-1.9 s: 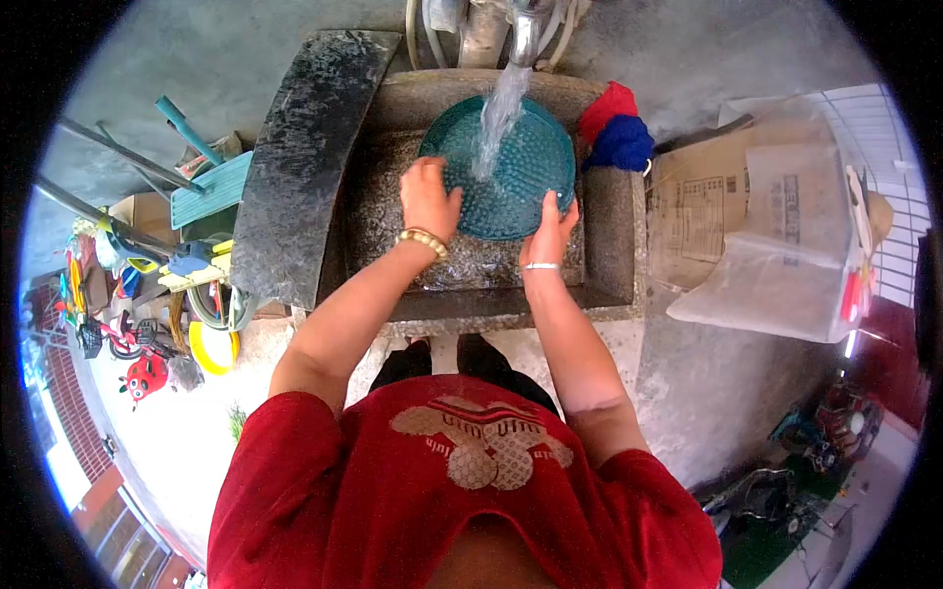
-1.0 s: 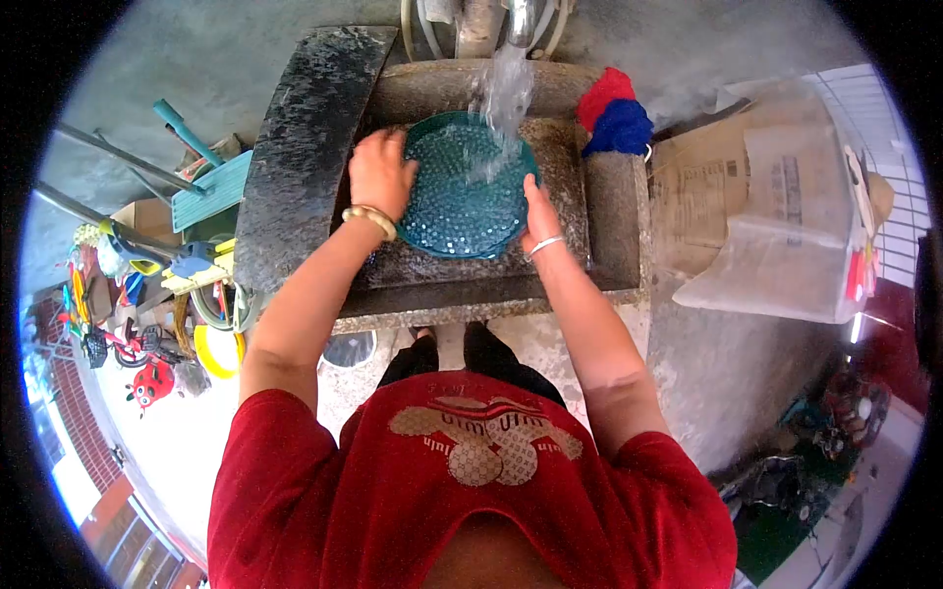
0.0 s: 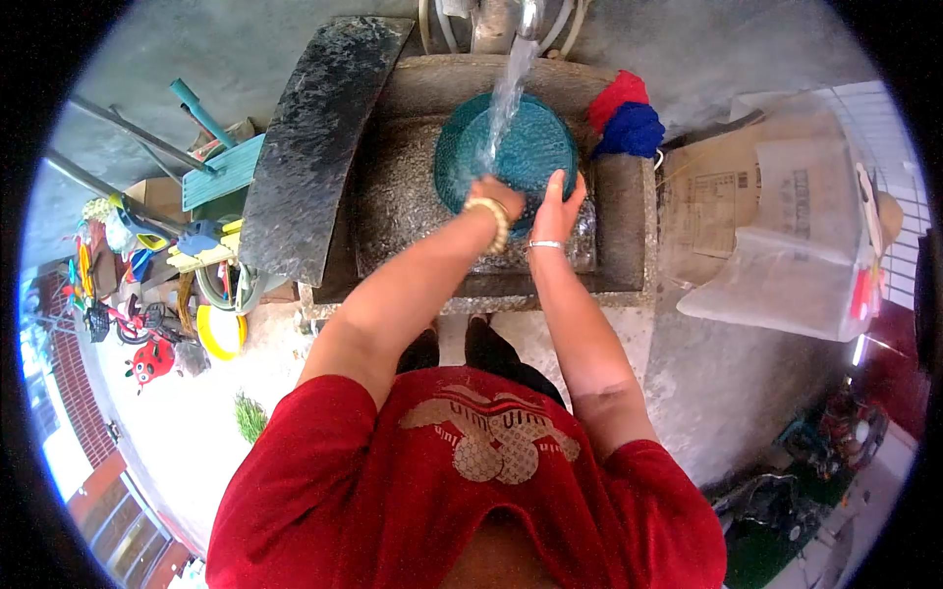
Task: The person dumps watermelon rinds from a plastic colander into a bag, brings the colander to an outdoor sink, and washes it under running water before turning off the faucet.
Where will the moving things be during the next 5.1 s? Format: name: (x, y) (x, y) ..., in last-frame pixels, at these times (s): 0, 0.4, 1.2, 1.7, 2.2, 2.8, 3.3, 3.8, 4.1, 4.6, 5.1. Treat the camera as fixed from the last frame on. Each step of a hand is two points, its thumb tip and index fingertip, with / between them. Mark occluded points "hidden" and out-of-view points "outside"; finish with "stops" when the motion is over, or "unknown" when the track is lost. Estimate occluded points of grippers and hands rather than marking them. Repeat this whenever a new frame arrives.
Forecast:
teal plastic colander: (505, 163) (493, 166) (487, 172) (512, 158) (457, 168) (480, 183) (455, 171) (436, 183) (458, 203) (503, 203) (533, 180)
left hand: (519, 195)/(495, 183) (472, 132)/(484, 141) (522, 229)/(546, 205) (491, 161)/(473, 141) (529, 172)/(535, 170) (483, 168)/(487, 151) (391, 129)/(384, 111) (375, 123)/(370, 118) (383, 139)/(382, 148) (427, 161)/(449, 179) (460, 148)/(486, 163)
right hand: (561, 172)/(577, 173) (567, 174)/(563, 172) (568, 170)/(549, 171) (576, 162)/(582, 163) (538, 166)/(542, 160) (558, 174)/(546, 173) (541, 136)/(504, 140) (514, 149)/(482, 156) (534, 175)/(510, 182) (575, 160)/(565, 164) (581, 146)/(604, 136)

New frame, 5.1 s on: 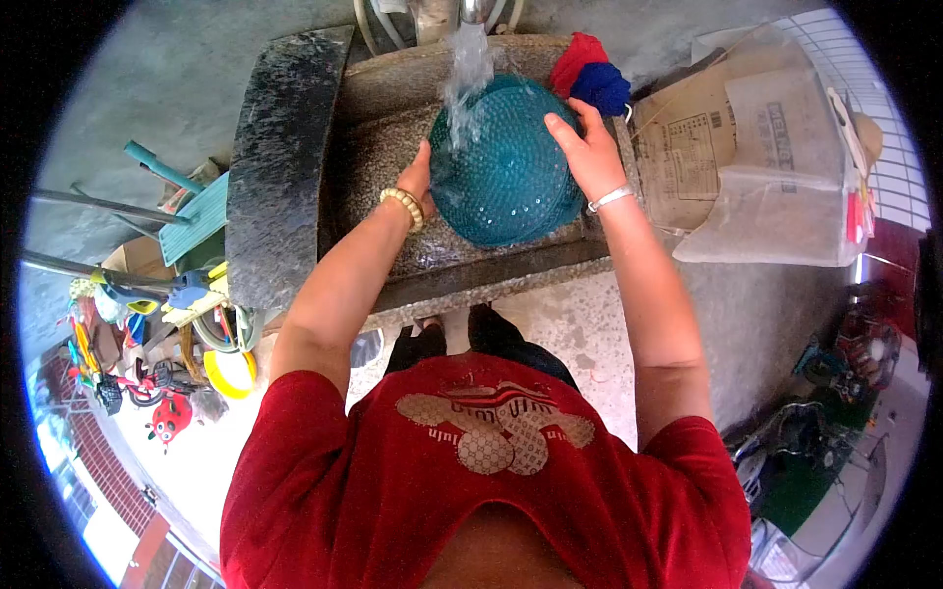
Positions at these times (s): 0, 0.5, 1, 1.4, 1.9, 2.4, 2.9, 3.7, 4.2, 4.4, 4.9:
teal plastic colander: (507, 161) (488, 135) (468, 127) (468, 120) (415, 161) (450, 131) (441, 187) (431, 163) (452, 211) (465, 214) (501, 192)
left hand: (426, 142)/(456, 152) (397, 105)/(423, 114) (398, 145)/(387, 132) (408, 161)/(393, 147) (362, 170)/(348, 175) (379, 146)/(375, 151) (370, 186)/(383, 198) (360, 168)/(353, 178) (375, 202)/(374, 210) (386, 204)/(398, 211) (430, 204)/(447, 213)
right hand: (549, 119)/(571, 103) (564, 116)/(572, 101) (551, 116)/(550, 109) (548, 124)/(537, 123) (494, 164)/(474, 168) (526, 143)/(517, 143) (511, 191)/(508, 202) (506, 158)/(490, 167) (530, 196)/(515, 206) (541, 192)/(531, 204) (553, 156)/(580, 152)

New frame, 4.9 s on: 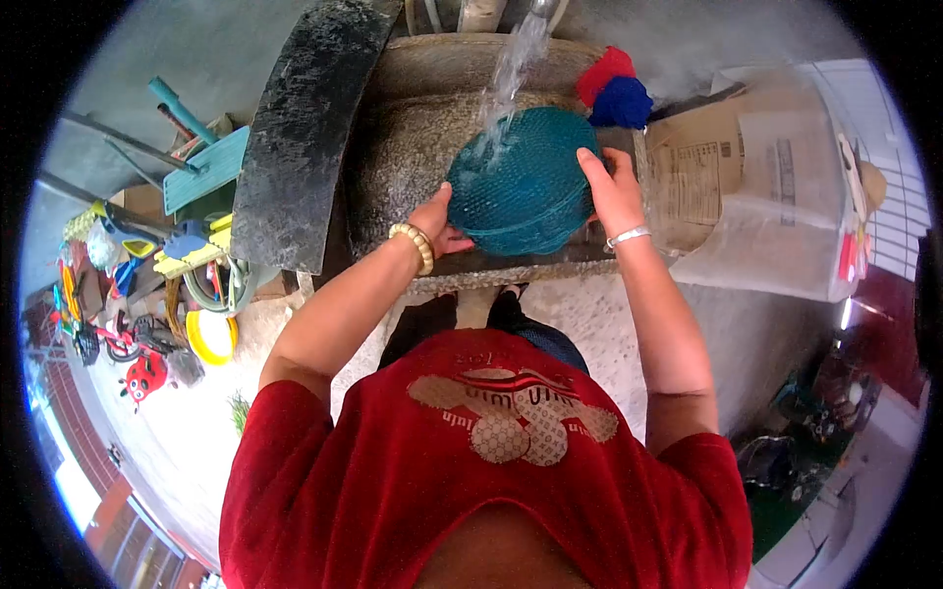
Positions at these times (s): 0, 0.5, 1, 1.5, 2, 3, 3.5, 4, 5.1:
teal plastic colander: (523, 181) (544, 114) (515, 81) (447, 89) (447, 158) (462, 113) (506, 97) (545, 125) (496, 130)
left hand: (451, 183)/(465, 195) (450, 103)/(482, 108) (411, 61)/(430, 57) (392, 57)/(387, 41) (413, 90)/(386, 92) (390, 85)/(381, 73) (424, 93)/(411, 82) (478, 133)/(461, 106) (497, 79)/(500, 59)
right hand: (582, 152)/(603, 155) (587, 166)/(636, 124) (601, 122)/(591, 112) (526, 108)/(490, 121) (522, 165)/(493, 181) (535, 135)/(524, 128) (588, 109)/(586, 95) (603, 162)/(612, 129) (530, 117)/(550, 72)

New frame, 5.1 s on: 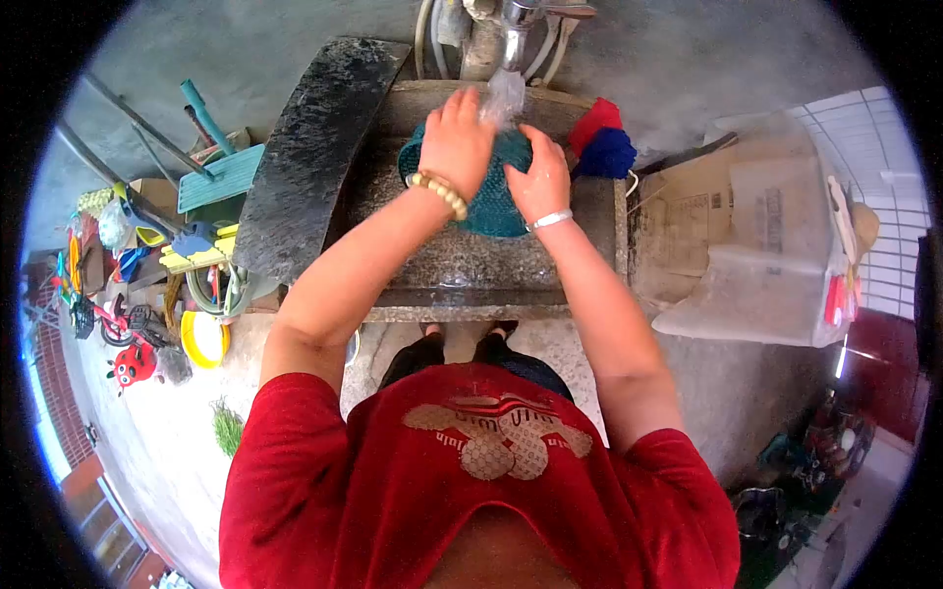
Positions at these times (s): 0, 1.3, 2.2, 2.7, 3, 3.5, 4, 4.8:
teal plastic colander: (474, 174) (487, 185) (546, 163) (440, 141) (417, 137) (432, 135) (412, 120) (532, 162)
left hand: (478, 127)/(483, 108) (512, 170)/(532, 151) (460, 146)/(459, 124) (394, 178)/(388, 167) (394, 185)/(389, 181) (404, 182)/(399, 177) (396, 175)/(389, 166) (490, 131)/(481, 94)
right hand: (507, 163)/(527, 121) (517, 171)/(535, 140) (595, 206)/(608, 194) (488, 137)/(517, 110) (449, 117)/(485, 70) (525, 119)/(517, 79) (522, 109)/(509, 69) (567, 220)/(585, 192)

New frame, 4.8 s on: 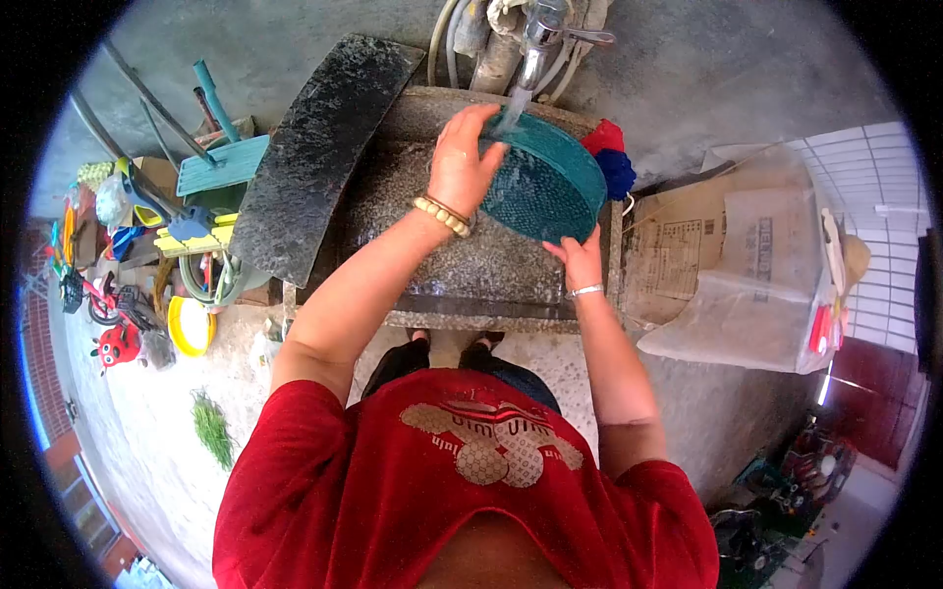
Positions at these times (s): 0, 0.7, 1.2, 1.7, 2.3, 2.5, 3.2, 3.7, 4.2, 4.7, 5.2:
teal plastic colander: (536, 178) (522, 191) (477, 203) (487, 194) (490, 207) (513, 203) (486, 191) (482, 199) (484, 194) (522, 175) (478, 213)
left hand: (500, 146)/(495, 108) (449, 190)/(443, 160) (394, 192)/(406, 200) (422, 196)/(422, 192) (495, 150)/(495, 132) (511, 192)/(508, 175) (510, 170)/(510, 139) (503, 190)/(502, 159) (502, 163)/(504, 133) (472, 216)/(462, 199) (496, 158)/(487, 127)
right hand: (564, 238)/(584, 211) (569, 234)/(584, 209) (539, 194)/(550, 156) (558, 187)/(527, 180) (527, 188)/(506, 185) (551, 180)/(528, 174) (531, 173)/(508, 171) (528, 178)/(506, 174) (534, 177)/(509, 174) (579, 165)/(549, 151) (536, 191)/(509, 185)

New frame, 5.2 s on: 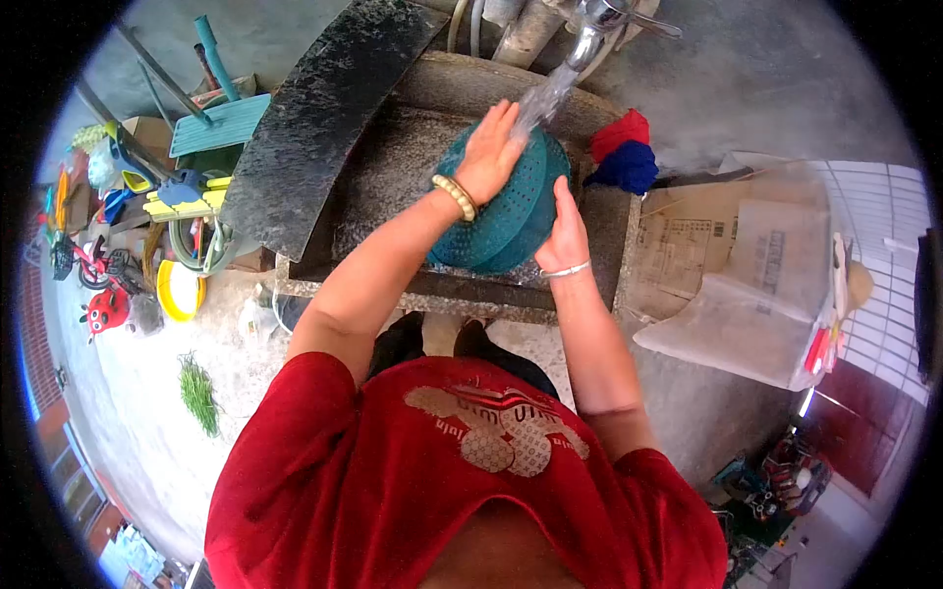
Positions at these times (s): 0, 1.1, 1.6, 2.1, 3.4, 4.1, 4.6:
teal plastic colander: (497, 196) (525, 172) (500, 182) (492, 206) (547, 169) (511, 176) (506, 190)
left hand: (522, 138)/(515, 103) (474, 133)/(466, 106) (533, 158)/(539, 125) (523, 175)/(522, 143) (492, 179)/(479, 150) (444, 147)/(432, 142) (535, 159)/(529, 129)
right hand: (562, 179)/(533, 168) (579, 170)/(595, 164) (556, 182)/(575, 171) (552, 198)/(560, 189) (589, 196)/(608, 194) (576, 187)/(569, 186) (563, 210)/(563, 210)

